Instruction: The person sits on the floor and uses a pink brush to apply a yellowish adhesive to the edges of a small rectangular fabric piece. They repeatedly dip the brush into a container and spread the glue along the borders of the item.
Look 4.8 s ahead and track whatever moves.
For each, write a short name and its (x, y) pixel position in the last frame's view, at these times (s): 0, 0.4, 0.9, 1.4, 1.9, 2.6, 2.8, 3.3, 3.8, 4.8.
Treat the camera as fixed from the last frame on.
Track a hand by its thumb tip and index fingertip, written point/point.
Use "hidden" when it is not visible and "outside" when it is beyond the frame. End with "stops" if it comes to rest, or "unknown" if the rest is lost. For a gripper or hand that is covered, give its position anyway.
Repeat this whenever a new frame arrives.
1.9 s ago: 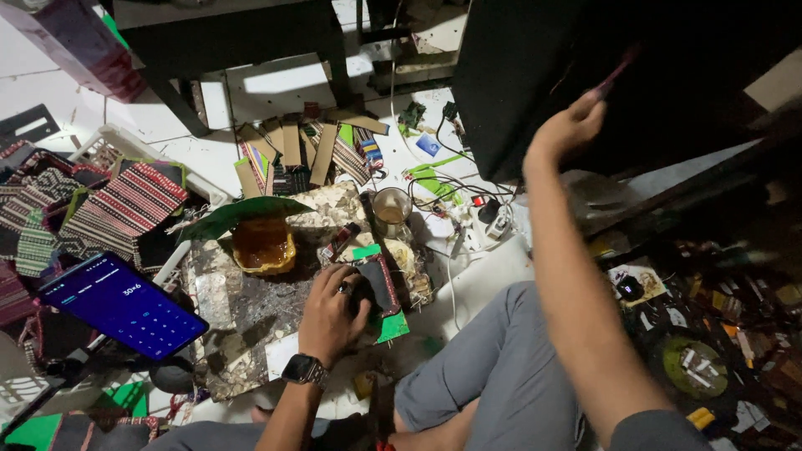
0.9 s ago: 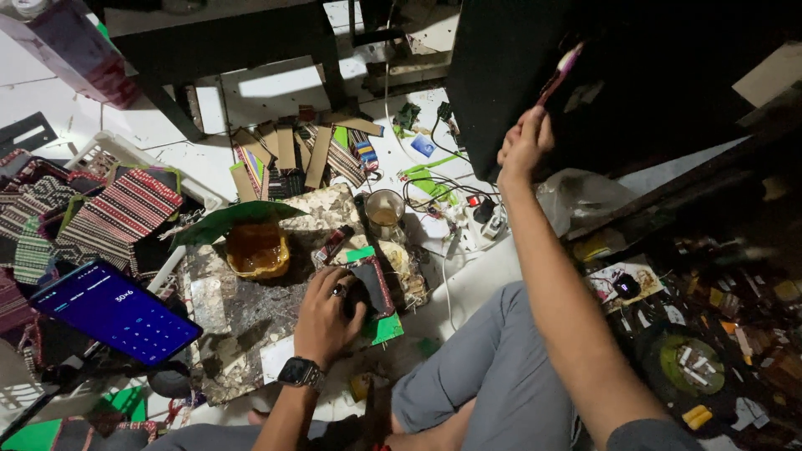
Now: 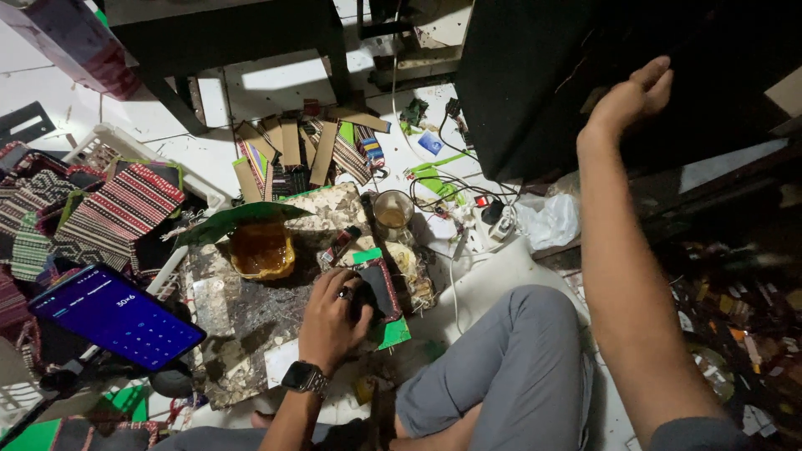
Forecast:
pink toothbrush: (616, 67) (657, 22) hidden hidden hidden (678, 33) (685, 9) hidden hidden hidden
left hand: (367, 303)/(358, 283) (369, 302)/(353, 291) (367, 302)/(358, 284) (365, 303)/(357, 283) (367, 304)/(359, 284) (370, 302)/(356, 285) (369, 304)/(359, 285) (367, 303)/(351, 297) (365, 302)/(358, 284) (369, 301)/(358, 282)
right hand: (666, 68)/(667, 55) (640, 46)/(619, 68) (693, 48)/(709, 44) (656, 70)/(665, 77) (648, 94)/(647, 92) (670, 54)/(643, 59) (681, 28)/(648, 42) (741, 13)/outside (706, 46)/(728, 35) (664, 29)/(672, 11)

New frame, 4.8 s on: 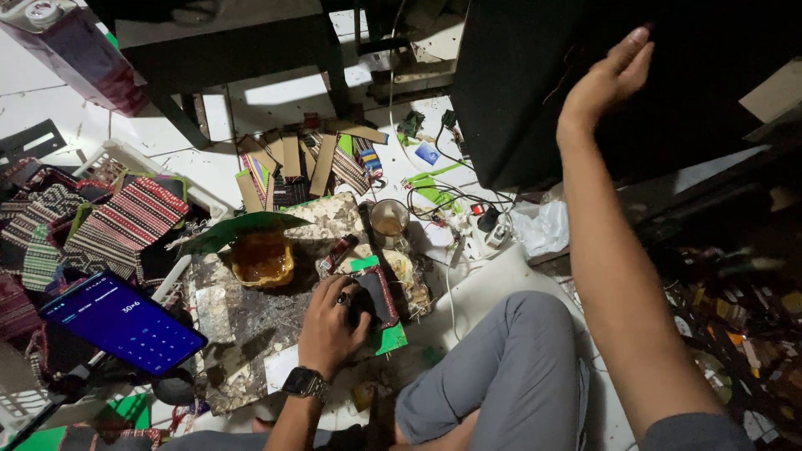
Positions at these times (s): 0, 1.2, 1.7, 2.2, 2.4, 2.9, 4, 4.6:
pink toothbrush: hidden (582, 76) (574, 110) (594, 85) (604, 73) (636, 34) (490, 166) (432, 280)
left hand: (365, 310)/(354, 291) (364, 313)/(356, 293) (362, 314)/(353, 294) (362, 312)/(348, 309) (363, 314)/(351, 296) (363, 314)/(348, 313) (362, 311)/(355, 294) (366, 307)/(360, 289)
right hand: (642, 45)/(650, 27) (567, 102)/(553, 113) (560, 127)/(546, 143) (629, 96)/(616, 95) (636, 82)/(643, 81) (625, 62)/(601, 74) (496, 195)/(487, 227) (448, 293)/(445, 299)

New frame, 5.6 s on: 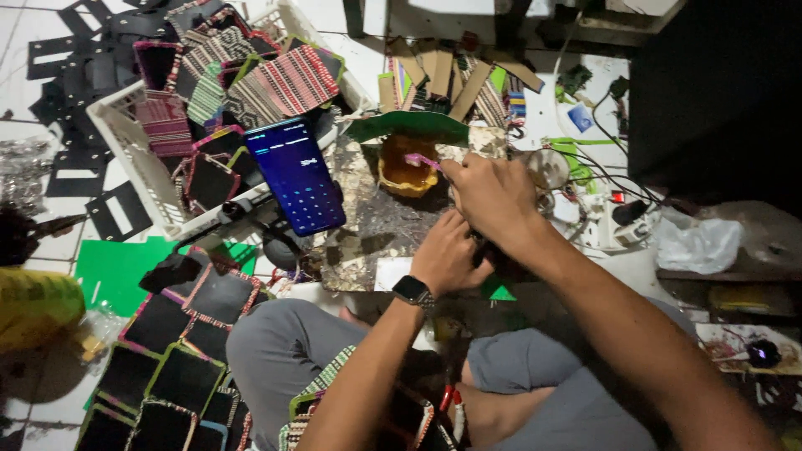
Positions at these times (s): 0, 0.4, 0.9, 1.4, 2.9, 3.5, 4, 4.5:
pink toothbrush: (435, 165) (445, 164) (503, 163) (536, 236) (539, 248) (543, 280) (544, 280) (541, 248)
left hand: (487, 257)/(475, 246) (490, 255)/(476, 244) (487, 255)/(478, 244) (487, 254)/(489, 237) stops
right hand: (453, 179)/(449, 173) (469, 175)/(467, 175) (533, 184)/(522, 162) (557, 259)/(547, 243) (562, 263)/(551, 249) (568, 294)/(555, 281) (568, 296)/(556, 283) (558, 264)/(550, 250)

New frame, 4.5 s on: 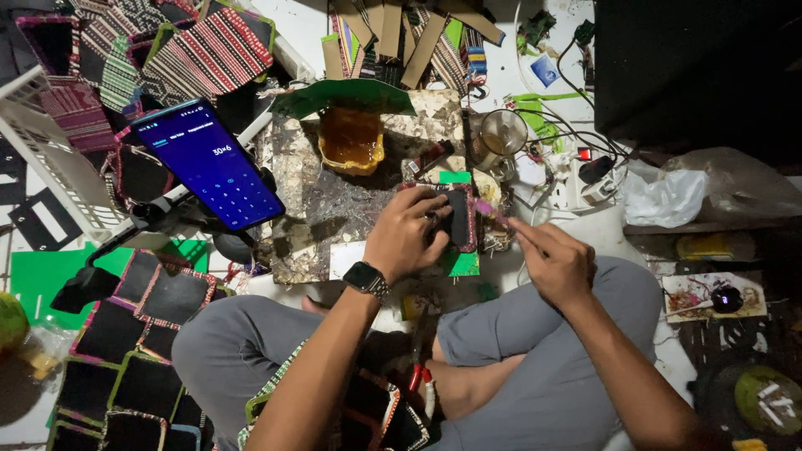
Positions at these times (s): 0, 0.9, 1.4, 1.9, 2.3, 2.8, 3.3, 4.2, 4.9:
pink toothbrush: (503, 219) (554, 239) (557, 250) (558, 249) (553, 247) (539, 240) (494, 233) (514, 203) (370, 144)
left hand: (441, 228)/(447, 213) (376, 196)/(395, 172) (431, 206)/(451, 177) (420, 230)/(388, 185) (423, 245)/(436, 232) (432, 228)/(441, 217) (438, 230)/(439, 221) (446, 243)/(448, 214) (441, 250)/(430, 231)
right hand: (521, 234)/(511, 221) (573, 265)/(564, 250) (573, 267)/(565, 251) (575, 267)/(566, 252) (569, 265)/(560, 250) (558, 260)/(549, 244) (506, 265)/(499, 243) (531, 227)/(520, 205) (398, 159)/(396, 155)

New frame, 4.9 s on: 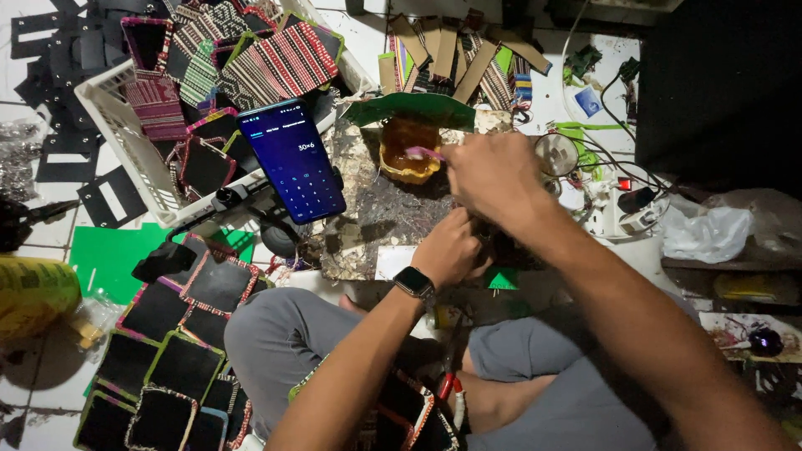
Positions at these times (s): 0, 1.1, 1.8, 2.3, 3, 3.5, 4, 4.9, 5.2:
pink toothbrush: (435, 154) (556, 235) (554, 246) (564, 262) (556, 270) (553, 270) (546, 276) (552, 232) (558, 270)
left hand: (484, 262)/(474, 243) (488, 252)/(489, 232) (484, 243)/(490, 234) (486, 247)/(487, 234) (486, 247)/(487, 233) (491, 250)/(490, 234) stops
right hand: (460, 170)/(457, 166) (576, 248)/(569, 236) (572, 257)/(564, 245) (582, 277)/(575, 263) (578, 280)/(569, 266) (577, 282)/(569, 269) (573, 288)/(565, 276) (574, 246)/(566, 232) (580, 280)/(571, 268)

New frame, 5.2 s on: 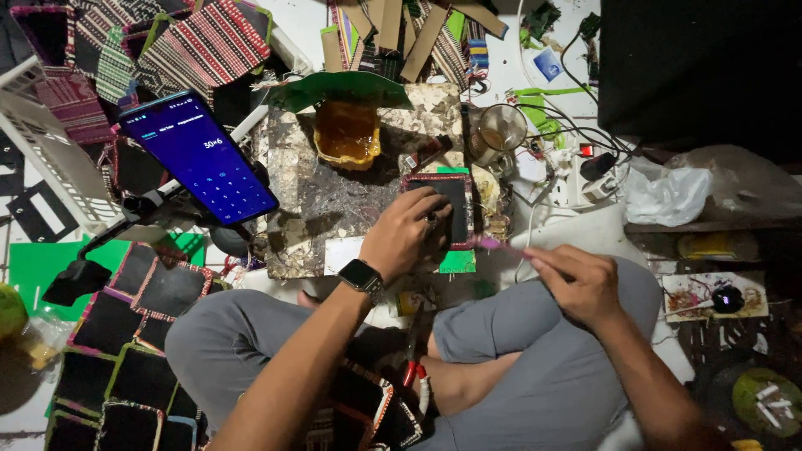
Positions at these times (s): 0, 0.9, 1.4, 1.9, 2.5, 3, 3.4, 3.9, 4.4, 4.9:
pink toothbrush: (511, 249) (561, 225) (563, 227) (563, 232) (562, 238) (565, 237) (564, 238) (559, 236) stops
black fabric piece with red patterned border: (439, 210) (437, 205) (433, 195) (433, 212) (433, 212) (437, 211) (430, 205) (424, 196) (438, 229) (433, 224)
left hand: (444, 231)/(445, 216) (434, 201)/(446, 164) (444, 198)/(435, 170) (354, 226)/(365, 197) (376, 270)/(360, 260) (431, 246)/(406, 251) (410, 214)/(383, 200) (429, 224)/(403, 221) (443, 261)/(434, 267) (438, 229)/(452, 207)
right hand: (534, 258)/(523, 247) (578, 248)/(572, 235) (581, 252)/(574, 239) (579, 255)/(571, 243) (581, 256)/(571, 244) (581, 255)/(571, 243) (583, 257)/(572, 245) (580, 258)/(570, 245) stops

